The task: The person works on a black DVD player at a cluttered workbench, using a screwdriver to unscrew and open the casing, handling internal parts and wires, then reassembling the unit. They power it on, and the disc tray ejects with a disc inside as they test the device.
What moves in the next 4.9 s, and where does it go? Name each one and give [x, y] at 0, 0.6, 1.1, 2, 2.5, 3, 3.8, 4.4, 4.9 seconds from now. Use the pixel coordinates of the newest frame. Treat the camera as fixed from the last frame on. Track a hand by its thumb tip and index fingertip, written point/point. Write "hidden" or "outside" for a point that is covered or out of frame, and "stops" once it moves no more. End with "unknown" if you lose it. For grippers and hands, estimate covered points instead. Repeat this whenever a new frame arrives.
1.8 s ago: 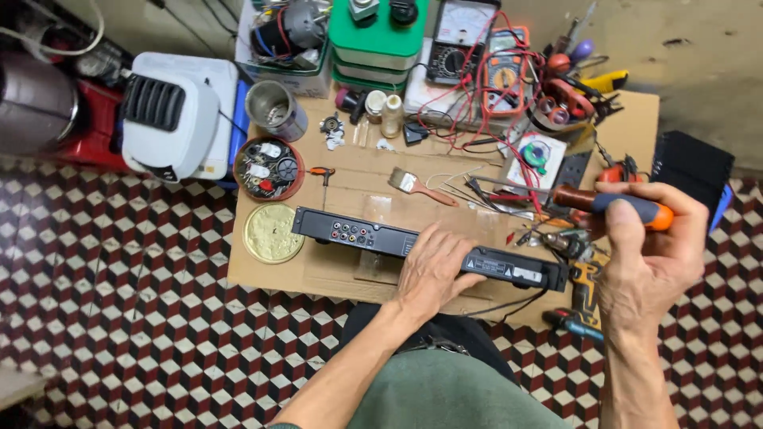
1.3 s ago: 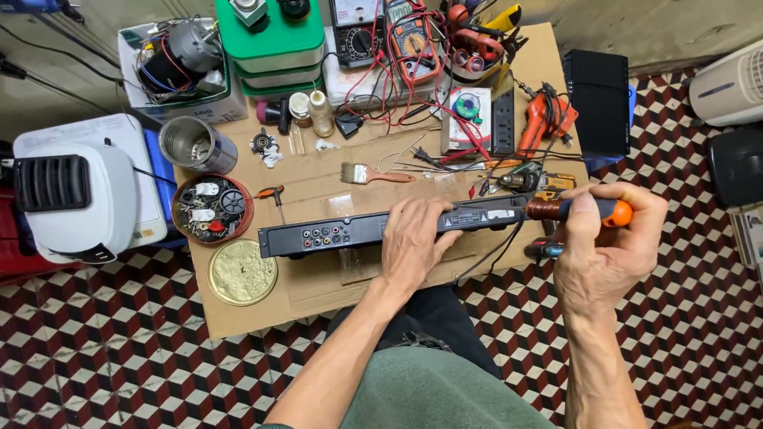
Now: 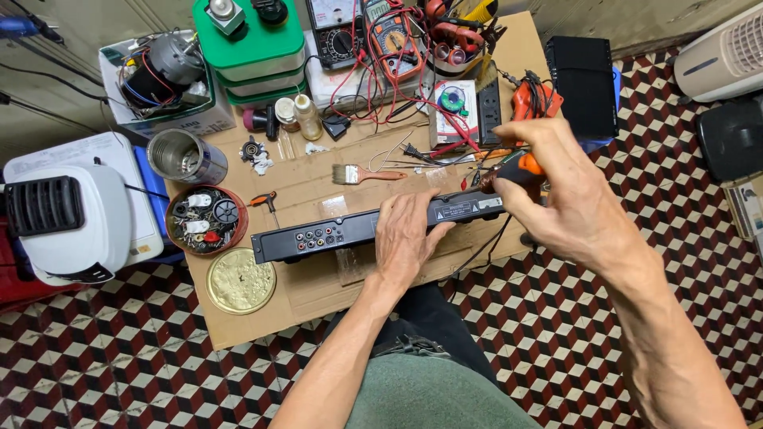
screwdriver with orange and dark blue handle: [498, 174] [497, 161] [490, 161] [479, 165] [484, 160] [631, 188] [622, 184] [612, 174] [610, 171]
left hand: [450, 226]/[433, 191] [451, 221]/[435, 189] [450, 221]/[435, 190] [451, 215]/[435, 185] [451, 215]/[439, 183] [514, 210]/[518, 170] [517, 202]/[519, 175] stops
right hand: [494, 184]/[500, 133] [473, 148]/[500, 108] [470, 169]/[475, 116] [465, 173]/[470, 140] [470, 164]/[476, 131] [646, 172]/[671, 176] [645, 170]/[667, 167] [608, 154]/[648, 149] [607, 158]/[638, 150]

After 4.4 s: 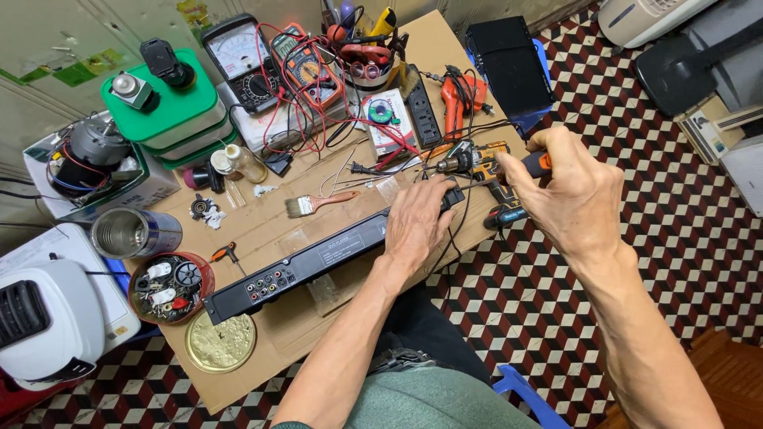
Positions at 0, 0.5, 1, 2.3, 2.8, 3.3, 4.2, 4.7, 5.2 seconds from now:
screwdriver with orange and dark blue handle: [513, 173] [509, 170] [493, 174] [493, 169] [505, 160] [517, 154] [518, 159] [520, 154] [514, 160]
left hand: [450, 213]/[450, 185] [454, 213]/[451, 185] [450, 210]/[449, 185] [458, 204]/[451, 184] stops
right hand: [507, 155]/[538, 144] [505, 158]/[529, 147] [491, 185]/[495, 162] [485, 155]/[502, 139] [484, 159]/[506, 116] [498, 149]/[514, 132] [493, 166]/[511, 115] [500, 148]/[516, 131] [509, 155]/[534, 133]

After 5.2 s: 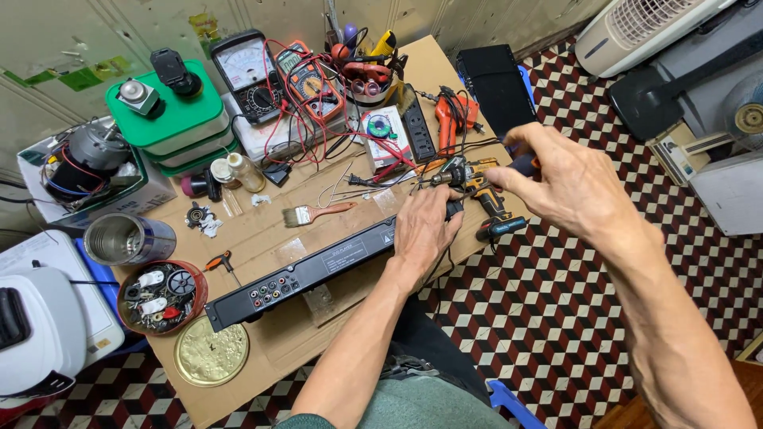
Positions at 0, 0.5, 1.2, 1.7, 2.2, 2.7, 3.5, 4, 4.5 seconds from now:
black DVD player: [335, 259] [332, 256] [338, 248] [314, 257] [317, 275] [313, 275] stops
screwdriver with orange and dark blue handle: [508, 172] [500, 169] [509, 169] [456, 176] [297, 247] [291, 247] [256, 248] [216, 268] [193, 279]
left hand: [461, 216]/[453, 198] [457, 212]/[446, 185] [411, 254]/[396, 213] [277, 289]/[246, 262] [284, 300]/[262, 272] [285, 300]/[263, 272] [288, 304]/[265, 273] [291, 301]/[262, 272] [291, 301]/[241, 260]
right hand: [503, 167]/[524, 148] [498, 170]/[513, 145] [501, 166]/[523, 144] [459, 178]/[481, 166] [296, 245]/[312, 222] [290, 243]/[305, 223] [246, 245]/[267, 217] [206, 285]/[195, 241] [187, 291]/[184, 264]

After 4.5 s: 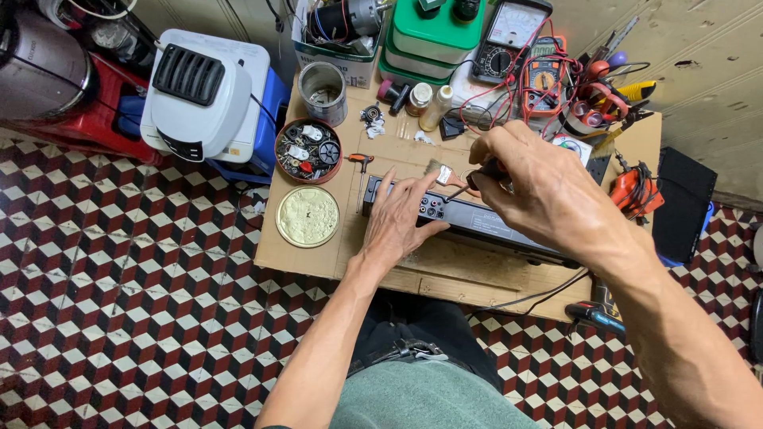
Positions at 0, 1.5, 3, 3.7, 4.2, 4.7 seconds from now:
screwdriver with orange and dark blue handle: [483, 176] [494, 164] [499, 177] [493, 174] [484, 162] [475, 155]
left hand: [444, 227]/[435, 169] [441, 230]/[445, 190] [445, 235]/[439, 196] [442, 233]/[437, 193] [439, 230]/[434, 192] [438, 225]/[433, 188]
right hand: [471, 183]/[481, 158] [474, 169]/[524, 149] [477, 184]/[506, 158] [474, 182]/[515, 170] [459, 156]/[512, 152] [448, 154]/[494, 146]

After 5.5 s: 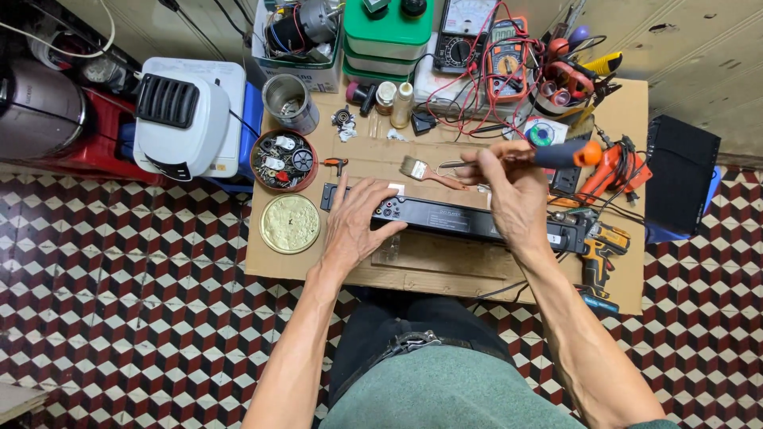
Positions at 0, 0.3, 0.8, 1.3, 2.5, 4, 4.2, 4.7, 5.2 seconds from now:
black DVD player: [453, 218] [450, 218] [446, 221] [445, 219] [451, 223] [440, 228] stops
screwdriver with orange and dark blue handle: [527, 157] [527, 200] [528, 191] [536, 190] [536, 196] [527, 197] stops
left hand: [403, 226]/[394, 191] [407, 233]/[392, 190] [440, 241]/[434, 203] [443, 239]/[438, 203] [352, 257]/[319, 202] [342, 251]/[309, 205] [347, 250]/[310, 214] [341, 241]/[306, 217] [340, 239]/[308, 215]
right hand: [485, 153]/[483, 154] [495, 178]/[493, 174] [497, 172]/[494, 169] [503, 169]/[496, 168] [505, 175]/[498, 173] [496, 178]/[492, 178] stops

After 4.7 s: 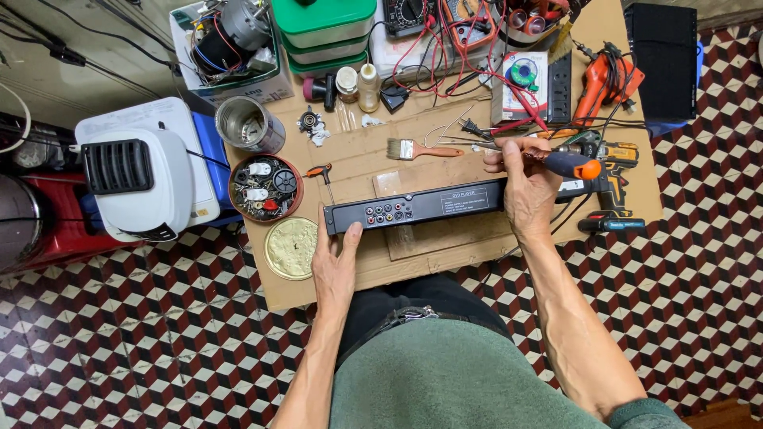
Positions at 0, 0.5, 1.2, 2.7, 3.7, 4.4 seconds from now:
black DVD player: [459, 200] [460, 200] [469, 214] [470, 224] [478, 221] [466, 200]
screwdriver with orange and dark blue handle: [545, 158] [544, 160] [463, 197] [380, 217] [371, 183] [323, 181]
left hand: [358, 228]/[321, 206] [357, 226]/[323, 204] [367, 220]/[336, 192] [377, 222]/[346, 187] [381, 222]/[353, 186] [366, 224]/[340, 202]
right hand: [510, 144]/[506, 143] [510, 144]/[507, 144] [420, 180]/[420, 170] [360, 227]/[355, 210] [351, 209]/[353, 191] [325, 214]/[328, 201]

